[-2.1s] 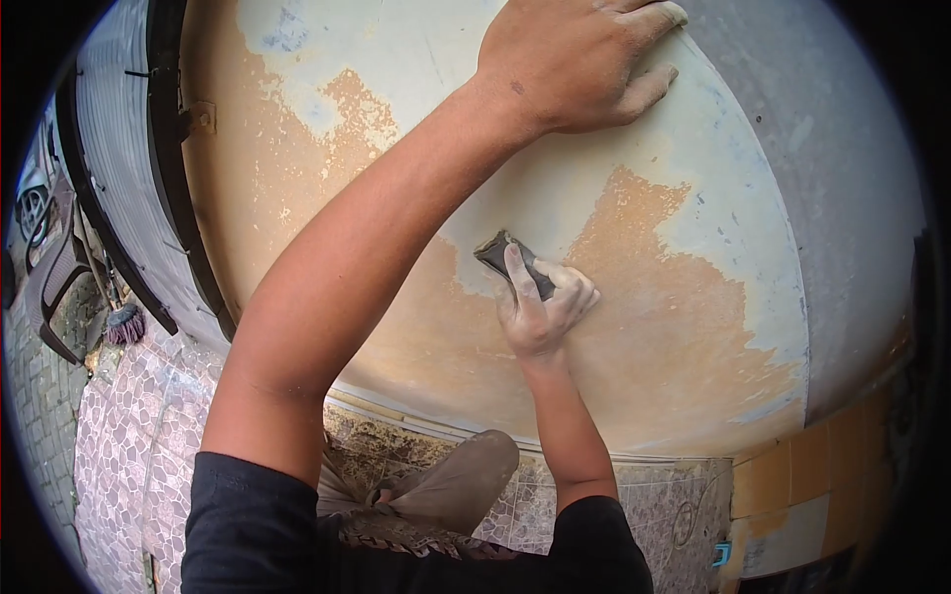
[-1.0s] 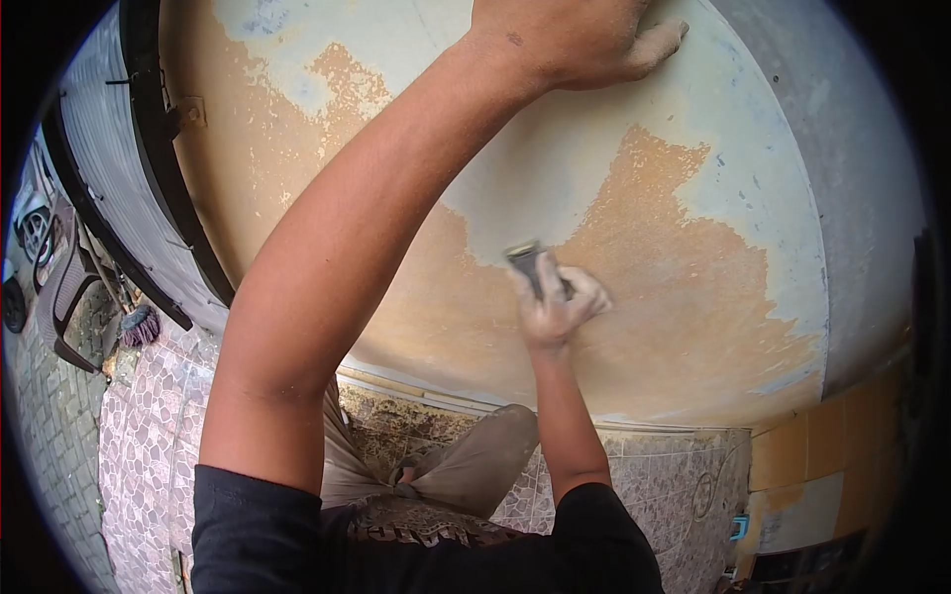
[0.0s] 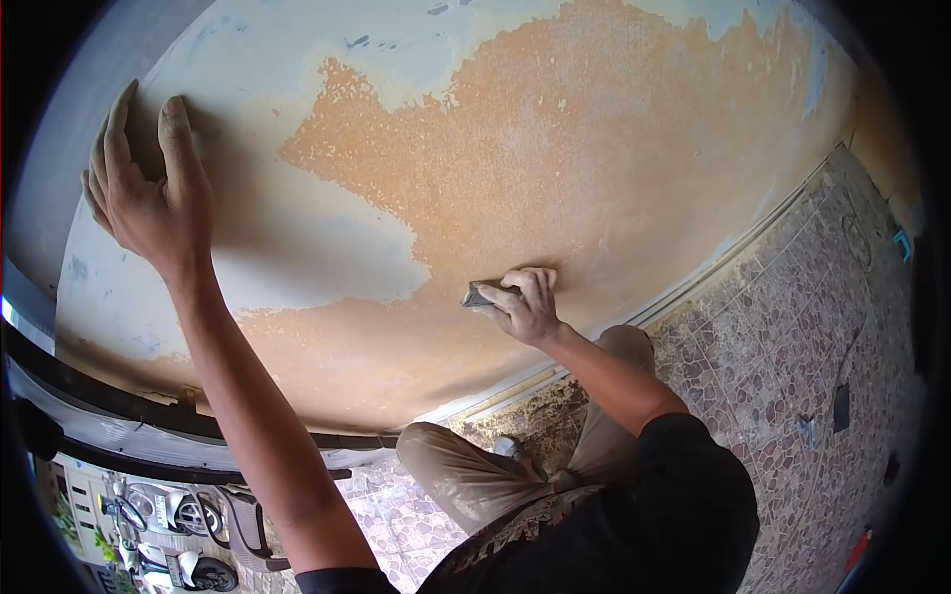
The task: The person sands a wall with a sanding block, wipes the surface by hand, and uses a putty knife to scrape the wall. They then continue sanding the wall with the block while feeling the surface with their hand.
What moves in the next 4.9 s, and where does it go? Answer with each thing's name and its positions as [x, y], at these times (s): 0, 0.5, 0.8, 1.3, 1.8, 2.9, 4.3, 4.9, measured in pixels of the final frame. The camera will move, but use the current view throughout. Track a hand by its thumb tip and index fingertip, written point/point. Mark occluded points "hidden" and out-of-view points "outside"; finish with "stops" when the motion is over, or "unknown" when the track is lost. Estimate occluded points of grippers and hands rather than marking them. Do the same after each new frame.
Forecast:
dark gray sanding block: [492, 297] [494, 310] [586, 212] [612, 248] [595, 260] [539, 292] [587, 263] [581, 272]
left hand: [177, 99]/[139, 85] [171, 101]/[131, 84] [174, 98]/[130, 81] [159, 105]/[120, 93] [243, 127]/[177, 89] [452, 329]/[392, 294] [437, 346]/[401, 298] [443, 338]/[396, 296]
right hand: [477, 306]/[481, 283] [480, 319]/[488, 300] [565, 204]/[599, 197] [594, 236]/[620, 235] [574, 255]/[606, 249] [520, 301]/[542, 279] [569, 262]/[597, 252] [562, 268]/[591, 257]

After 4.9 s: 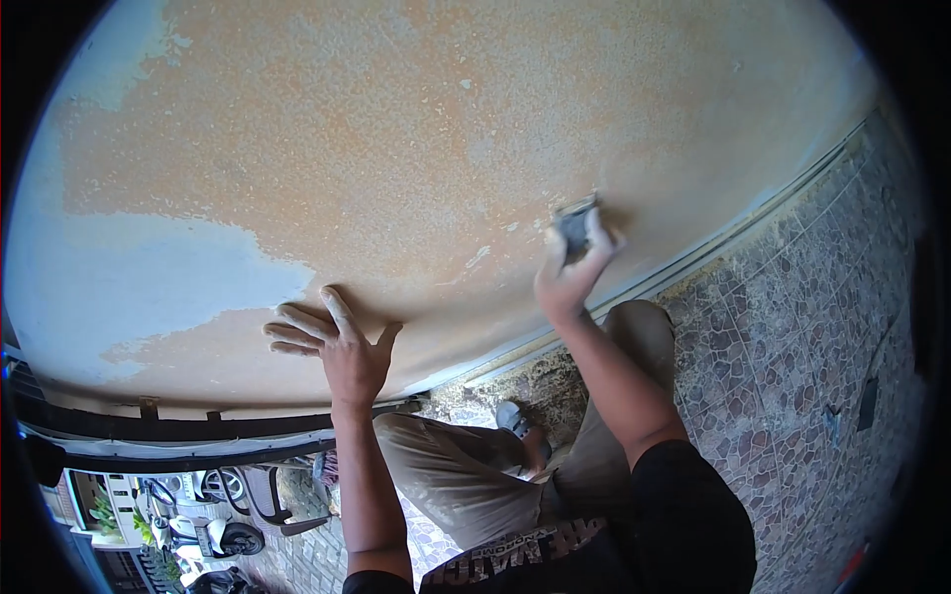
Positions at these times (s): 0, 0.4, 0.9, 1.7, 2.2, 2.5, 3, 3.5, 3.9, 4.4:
dark gray sanding block: [576, 233] [635, 211] [642, 239] [652, 219] [647, 218] [564, 243] [572, 235] [605, 216] [577, 226] [595, 215]
left hand: [397, 322]/[321, 282] [395, 323]/[321, 285] [392, 322]/[311, 290] [404, 322]/[316, 292] [415, 322]/[322, 294] [415, 323]/[322, 295] [417, 328]/[333, 292] [425, 328]/[349, 291] [433, 326]/[374, 285] [434, 325]/[389, 285]
right hand: [549, 228]/[591, 212] [632, 198]/[648, 197] [656, 212]/[658, 222] [638, 199]/[659, 202] [622, 209]/[649, 206] [541, 242]/[580, 223] [544, 229]/[588, 213] [581, 214]/[615, 200] [549, 224]/[588, 205] [572, 212]/[611, 195]

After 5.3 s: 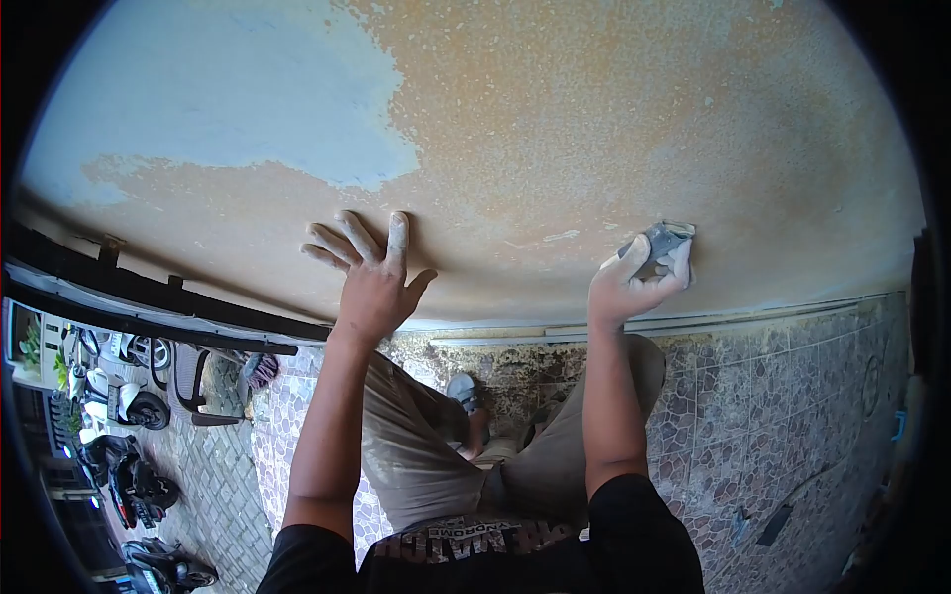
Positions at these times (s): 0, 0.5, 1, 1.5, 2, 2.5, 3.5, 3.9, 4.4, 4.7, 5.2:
dark gray sanding block: [655, 247] [634, 259] [557, 266] [508, 271] [629, 250] [697, 249] [533, 262] [538, 262] [584, 251] [542, 263] [555, 257]
left hand: [429, 271]/[383, 209] [439, 272]/[393, 209] [438, 274]/[374, 209] [449, 278]/[380, 216] [445, 282]/[389, 219] [448, 284]/[387, 221] [449, 283]/[387, 221] [453, 283]/[387, 220] [455, 288]/[388, 224] [466, 286]/[388, 227] [448, 302]/[410, 223]
right hand: [621, 235]/[666, 240] [612, 241]/[656, 245] [538, 259]/[580, 253] [498, 272]/[523, 257] [598, 237]/[647, 233] [649, 233]/[693, 239] [513, 266]/[551, 250] [518, 263]/[558, 250] [553, 245]/[604, 242] [518, 263]/[560, 249] [533, 259]/[577, 249]

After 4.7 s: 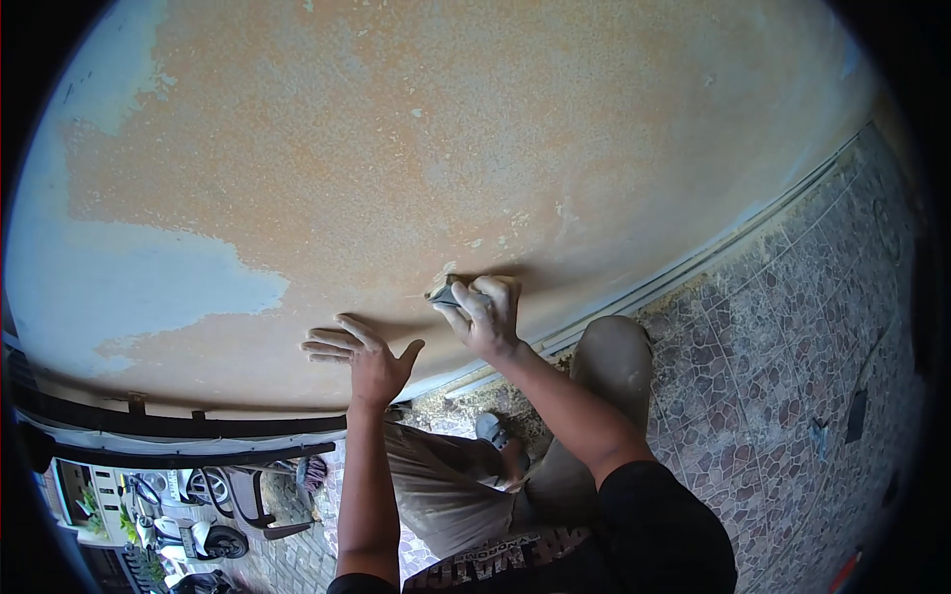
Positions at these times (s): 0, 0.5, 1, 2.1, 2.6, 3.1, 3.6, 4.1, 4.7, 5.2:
dark gray sanding block: [455, 297] [462, 287] [530, 245] [480, 278] [441, 308] [470, 279] [434, 355] [434, 383] [438, 390] [428, 382]
left hand: [420, 340]/[331, 319] [406, 360]/[344, 310] [389, 337]/[291, 321] [398, 339]/[303, 319] [405, 345]/[311, 322] [408, 367]/[332, 322] [443, 399]/[393, 346] [399, 391]/[384, 372] [398, 396]/[382, 384] [397, 391]/[368, 365]
right hand: [440, 305]/[457, 280] [450, 296]/[471, 273] [506, 243]/[545, 223] [463, 286]/[491, 261] [430, 319]/[432, 300] [448, 286]/[475, 263] [432, 318]/[403, 332] [416, 349]/[397, 374] [413, 357]/[400, 381] [420, 360]/[405, 376]

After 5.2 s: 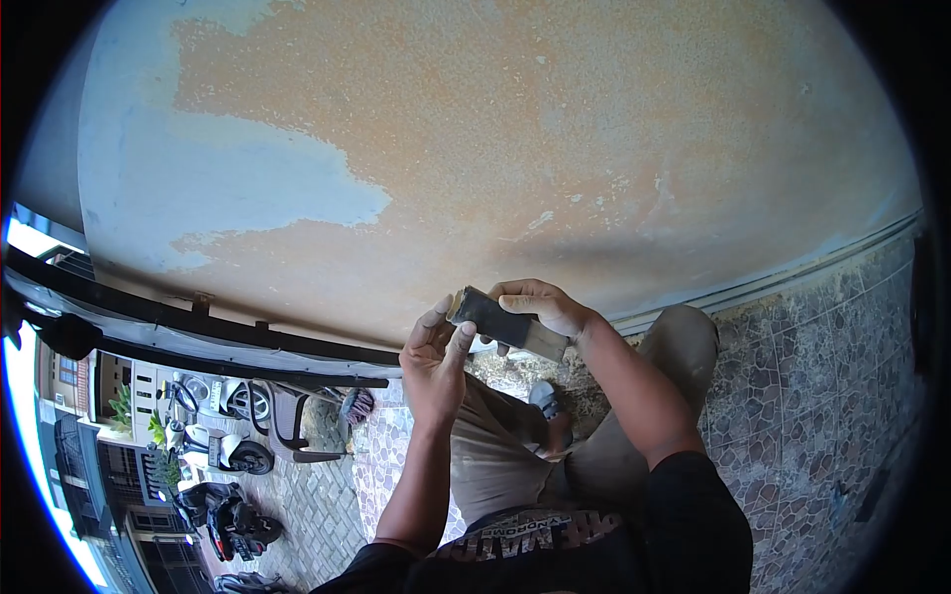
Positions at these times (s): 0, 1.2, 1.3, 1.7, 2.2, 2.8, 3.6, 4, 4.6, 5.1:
dark gray sanding block: [504, 325] [483, 322] [484, 322] [479, 311] [482, 305] [488, 302] [480, 306] stops
left hand: [472, 327]/[449, 298] [453, 316]/[427, 290] [457, 317]/[430, 290] [456, 316]/[430, 287] [462, 320]/[464, 319] [467, 318]/[466, 318] [468, 315]/[459, 306] [473, 316]/[463, 306] [462, 315]/[452, 312] [467, 305]/[457, 307]
right hand: [502, 301]/[483, 315] [483, 320]/[468, 329] [486, 312]/[467, 328] [469, 325]/[470, 315] [474, 316]/[486, 303] [475, 305]/[477, 290] [483, 299]/[473, 269] [483, 304]/[483, 278] [477, 320]/[474, 285] [475, 323]/[465, 295]

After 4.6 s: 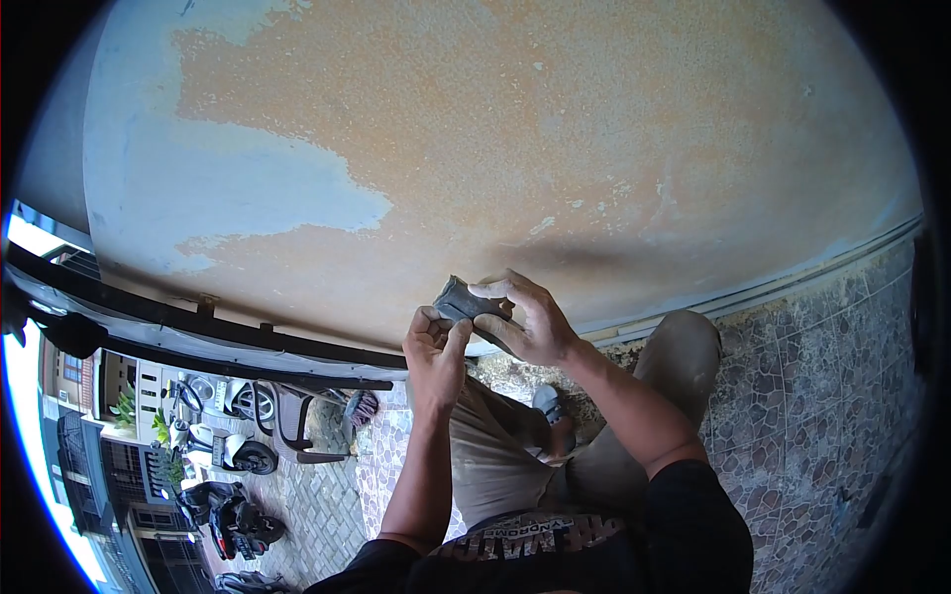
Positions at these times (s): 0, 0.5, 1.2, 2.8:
dark gray sanding block: [478, 310] [479, 309] [486, 318] [610, 228]
left hand: [463, 320]/[454, 317] [468, 310]/[458, 312] [447, 305]/[433, 297] [225, 47]/[134, 36]
right hand: [478, 325]/[475, 290] [476, 328]/[467, 300] [499, 301]/[469, 303] [585, 232]/[628, 218]

